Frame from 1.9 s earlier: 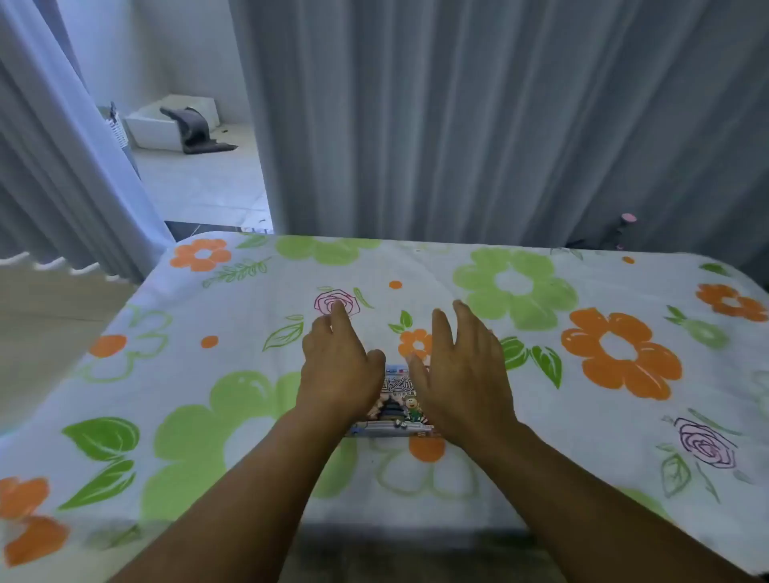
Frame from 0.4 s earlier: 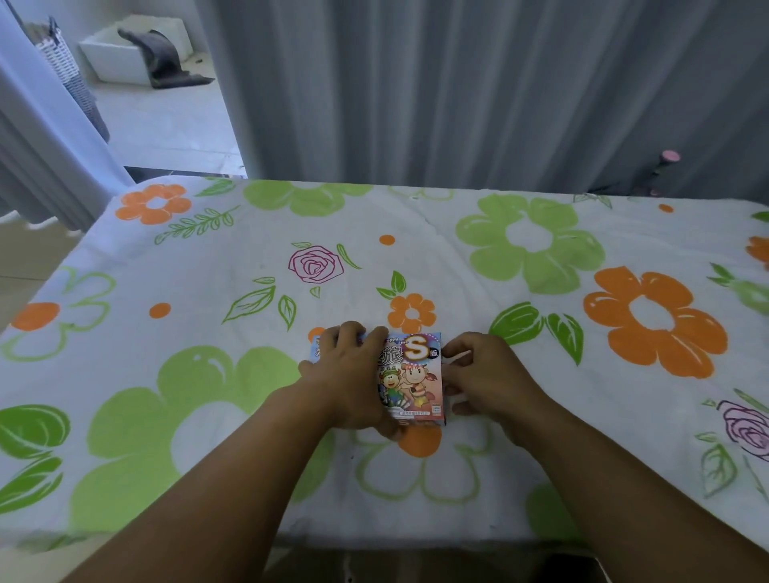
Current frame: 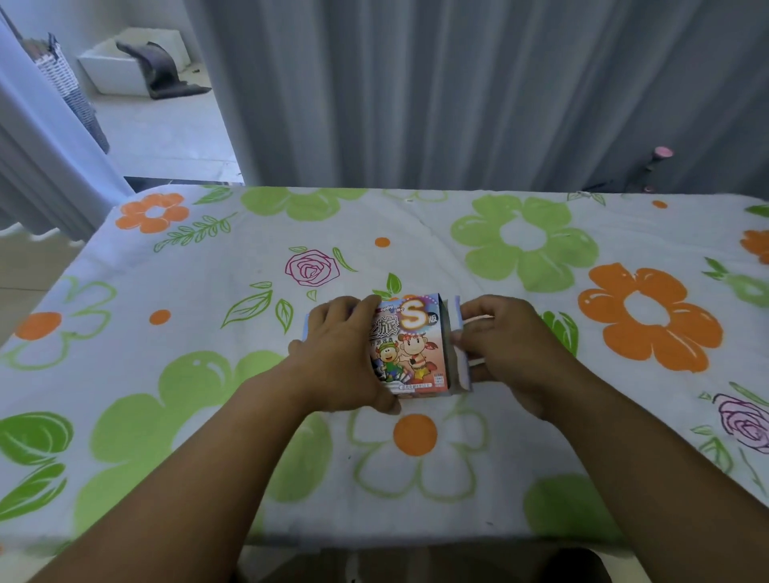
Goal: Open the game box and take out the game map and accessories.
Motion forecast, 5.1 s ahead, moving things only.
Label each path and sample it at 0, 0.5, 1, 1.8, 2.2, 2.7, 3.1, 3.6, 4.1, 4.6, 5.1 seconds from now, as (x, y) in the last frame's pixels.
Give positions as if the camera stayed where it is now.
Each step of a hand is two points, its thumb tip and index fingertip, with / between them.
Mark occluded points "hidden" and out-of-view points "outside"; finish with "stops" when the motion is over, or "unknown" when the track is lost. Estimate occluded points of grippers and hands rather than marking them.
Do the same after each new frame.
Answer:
colorful cardboard game box: (382, 347) (391, 343) (397, 357) (439, 340) (512, 373) (544, 386) (538, 396) stops
blue plastic accessory tray: hidden hidden (503, 368) outside outside outside (751, 377) (709, 386) (691, 389) (591, 358) (591, 358)
colorful paper game map: hidden hidden hidden (623, 337) (645, 329) (625, 339) (597, 340) (576, 350) (567, 355) (567, 350) (565, 326)
left hand: (399, 410)/(377, 291) (413, 402)/(389, 285) (420, 418)/(402, 300) (487, 402)/(453, 288) (579, 425)/(535, 326) (613, 412)/(577, 325) (519, 374)/(499, 315) (534, 360)/(521, 345) (526, 363)/(512, 342) (529, 357)/(508, 340) (512, 346)/(495, 335)
right hand: (455, 330)/(451, 322) (459, 330)/(469, 349) (467, 354)/(477, 370) (700, 343)/(690, 348) (727, 344)/(711, 345) (702, 347)/(687, 348) (670, 343)/(655, 351) (638, 334)/(628, 351) (624, 336)/(634, 347) (618, 336)/(622, 352) (611, 313)/(621, 315)

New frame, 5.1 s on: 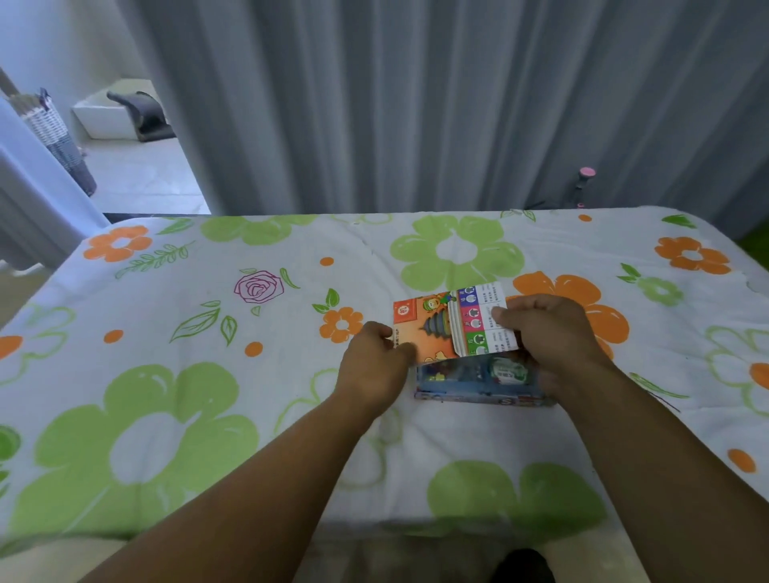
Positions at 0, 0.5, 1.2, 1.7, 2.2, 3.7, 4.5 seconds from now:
colorful paper game map: (454, 325) (338, 338) (287, 336) (288, 346) (262, 360) (287, 331) (296, 302)
left hand: (408, 344)/(398, 336) (283, 346)/(292, 351) (246, 332)/(264, 298) (239, 308)/(233, 321) (227, 307)/(201, 339) (225, 304)/(221, 284) (298, 368)/(245, 276)
right hand: (493, 311)/(502, 312) (386, 325)/(400, 318) (328, 305)/(339, 320) (321, 311)/(324, 319) (320, 299)/(339, 310) (339, 285)/(333, 292) (316, 284)/(319, 272)

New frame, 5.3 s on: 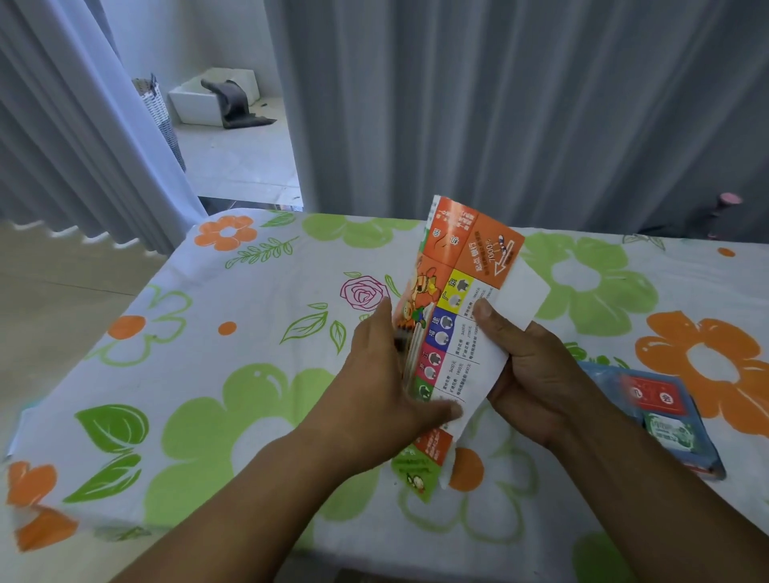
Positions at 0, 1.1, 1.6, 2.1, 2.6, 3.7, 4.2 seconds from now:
colorful paper game map: (451, 337) (417, 302) (421, 331) (429, 368) (405, 407) (411, 395) (411, 395)
left hand: (464, 409)/(398, 294) (406, 348)/(367, 260) (400, 368)/(404, 281) (396, 416)/(426, 333) (405, 488)/(405, 421) (391, 491)/(391, 411) (379, 484)/(391, 416)
right hand: (474, 306)/(456, 292) (463, 320)/(483, 342) (538, 272)/(469, 284) (503, 325)/(482, 332) (496, 399)/(493, 390) (426, 476)/(429, 407) (424, 475)/(425, 408)

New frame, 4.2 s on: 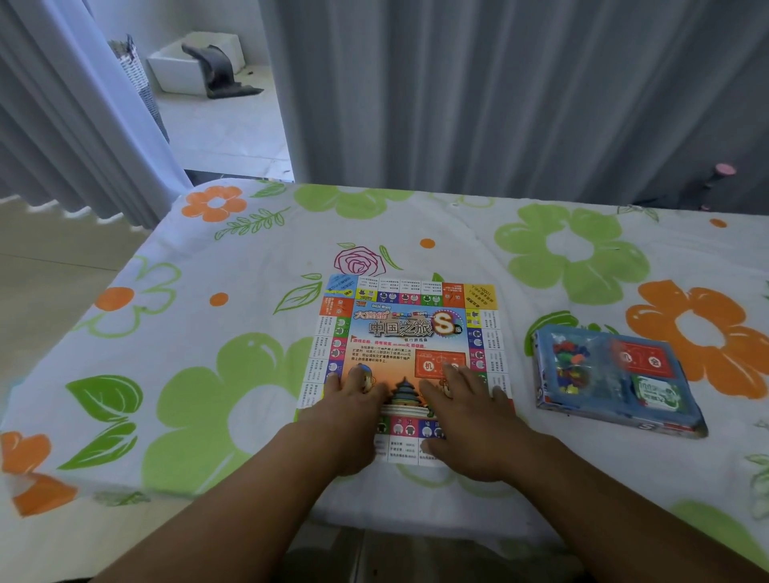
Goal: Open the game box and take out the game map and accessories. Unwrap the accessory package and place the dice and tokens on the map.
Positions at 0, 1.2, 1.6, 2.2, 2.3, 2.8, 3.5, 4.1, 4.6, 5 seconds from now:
small clear plastic bag: (603, 368) (602, 362) (601, 363) (605, 344) (586, 340) (430, 356) (389, 399) (404, 402) stops
bunch of dice and colored pawns: hidden hidden hidden hidden hidden (425, 371) (396, 409) (411, 411) (409, 407) (408, 404)
left hand: (375, 447)/(386, 383) (521, 410)/(516, 361) (525, 413)/(515, 363) (519, 402)/(506, 350) (524, 396)/(504, 327) (422, 392)/(427, 327) (382, 398)/(389, 392) (378, 376)/(399, 379) (385, 386)/(412, 390) (385, 383)/(413, 388)
right hand: (418, 437)/(419, 374) (610, 349)/(626, 344) (614, 352)/(630, 344) (603, 305)/(607, 309) (585, 302)/(589, 307) (441, 333)/(452, 338) (418, 404)/(409, 417) (434, 411)/(427, 408) (394, 435)/(387, 388) (393, 425)/(388, 385)

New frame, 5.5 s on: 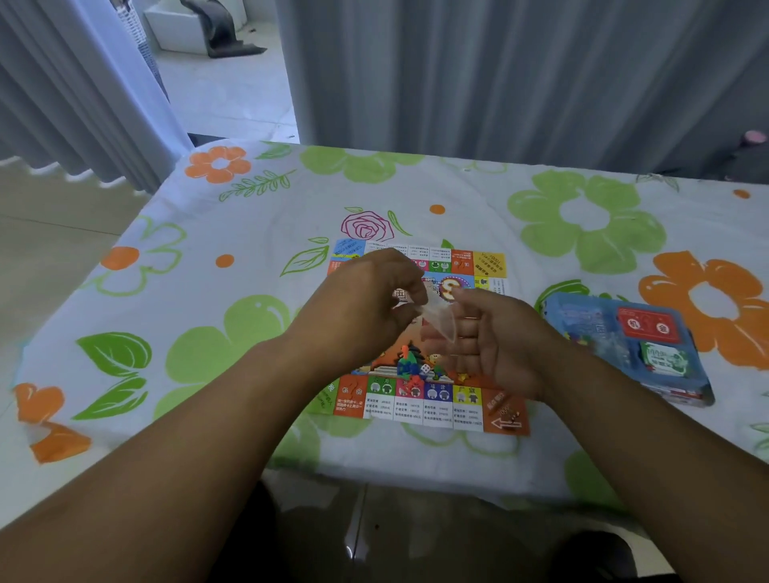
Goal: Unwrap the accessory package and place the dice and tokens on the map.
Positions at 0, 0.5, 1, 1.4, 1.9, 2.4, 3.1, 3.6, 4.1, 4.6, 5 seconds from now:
small clear plastic bag: (435, 313) (490, 302) (610, 306) (636, 313) (628, 315) (627, 314) (649, 285) (596, 324) (606, 325) (616, 327) (616, 327)
small clear plastic bag: (583, 334) (583, 334) (583, 334) hidden hidden hidden (577, 302) (545, 312) (505, 316) (404, 318) (378, 316)
bunch of small colored tokens: (579, 344) (579, 344) (579, 344) hidden hidden hidden (580, 308) (544, 319) (496, 331) hidden hidden
left hand: (416, 306)/(420, 305) (463, 318)/(466, 322) (577, 326)/(573, 314) (610, 348)/(583, 317) (595, 341)/(580, 321) (590, 330)/(577, 323) (573, 280)/(569, 297) (549, 290)/(542, 290) (521, 312)/(513, 303) (422, 352)/(418, 294) (389, 336)/(383, 299)
right hand: (445, 300)/(427, 319) (522, 295)/(524, 295) (643, 293)/(656, 293) (661, 299)/(674, 298) (660, 303)/(669, 299) (664, 300)/(671, 297) (698, 284)/(703, 280) (622, 310)/(641, 317) (529, 295)/(525, 300) (408, 308)/(413, 323) (384, 298)/(392, 322)

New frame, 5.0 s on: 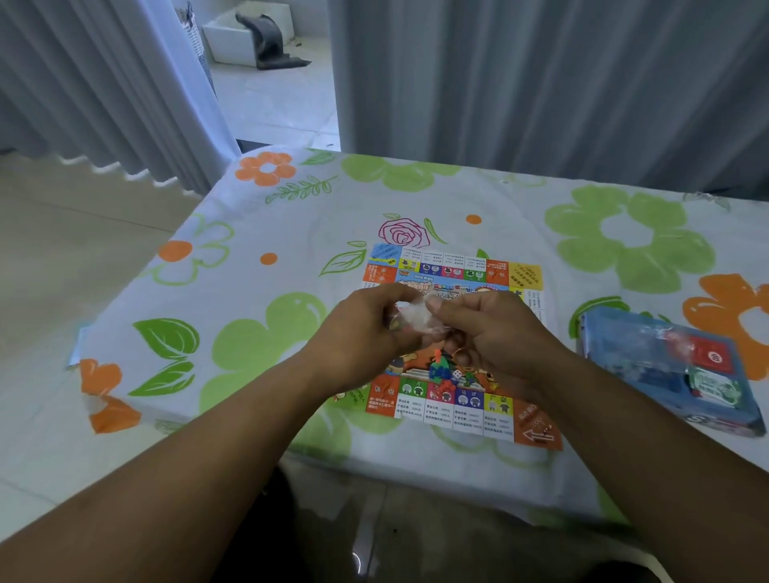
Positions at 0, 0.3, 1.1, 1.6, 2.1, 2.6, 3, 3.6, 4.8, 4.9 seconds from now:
small clear plastic bag: (417, 317) (409, 312) (380, 330) (360, 353) (367, 351) (372, 351) (370, 344) (407, 326) (637, 342) (641, 343)
bunch of small colored tokens: hidden hidden (366, 339) (364, 357) (381, 346) (380, 352) stops
left hand: (427, 337)/(421, 301) (412, 328)/(404, 296) (373, 359)/(366, 348) (348, 362)/(350, 335) (351, 352)/(360, 324) (343, 353)/(375, 327) (348, 348)/(378, 320) (396, 309)/(383, 291) (614, 350)/(605, 326) (614, 347)/(606, 327)
right hand: (425, 300)/(430, 324) (427, 294)/(426, 299) (392, 314)/(387, 327) (377, 350)/(367, 358) (389, 363)/(386, 360) (396, 371)/(385, 364) (395, 366)/(387, 357) (428, 320)/(426, 322) (669, 334)/(660, 347) (687, 332)/(673, 348)

